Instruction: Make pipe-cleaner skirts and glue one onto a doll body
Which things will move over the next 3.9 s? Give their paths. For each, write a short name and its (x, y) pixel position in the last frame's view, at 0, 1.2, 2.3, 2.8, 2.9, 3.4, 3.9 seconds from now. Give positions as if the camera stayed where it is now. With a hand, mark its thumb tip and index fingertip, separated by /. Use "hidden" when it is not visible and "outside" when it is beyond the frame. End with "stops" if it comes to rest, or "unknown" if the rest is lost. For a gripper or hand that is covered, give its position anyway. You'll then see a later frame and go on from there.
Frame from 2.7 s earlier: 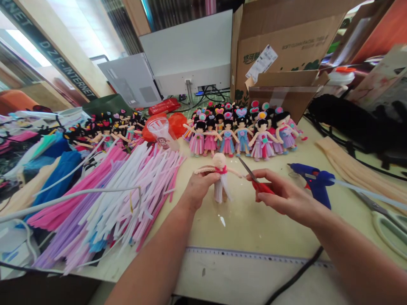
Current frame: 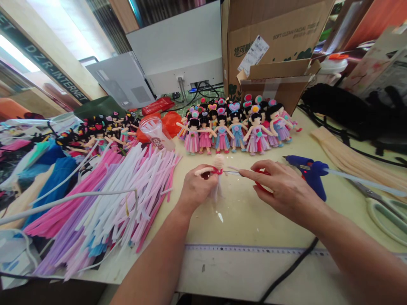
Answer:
red-handled scissors: (247, 175) (249, 175) (243, 179) (246, 178) (249, 177) (255, 175) (251, 180)
hairless pipe-cleaner doll body: (218, 176) (218, 175) (220, 176) (221, 176) (219, 175) (211, 169) (206, 165)
left hand: (216, 176)/(219, 174) (218, 177)/(221, 173) (218, 177)/(222, 173) (219, 177)/(222, 174) (218, 175)/(221, 172) (211, 168)/(211, 167) (205, 165)/(204, 169)
right hand: (258, 183)/(239, 173) (258, 182)/(240, 171) (253, 186)/(233, 175) (256, 185)/(237, 175) (257, 184)/(239, 173) (256, 180)/(246, 165) (248, 174)/(242, 176)

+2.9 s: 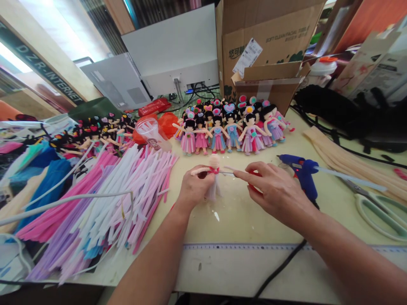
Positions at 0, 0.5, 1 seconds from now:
hairless pipe-cleaner doll body: (214, 175) (207, 169) (202, 165)
left hand: (214, 175)/(217, 172) (207, 168)/(207, 168) (200, 166)/(199, 169)
right hand: (251, 183)/(234, 173) (250, 180)/(240, 165) (243, 173)/(237, 176)

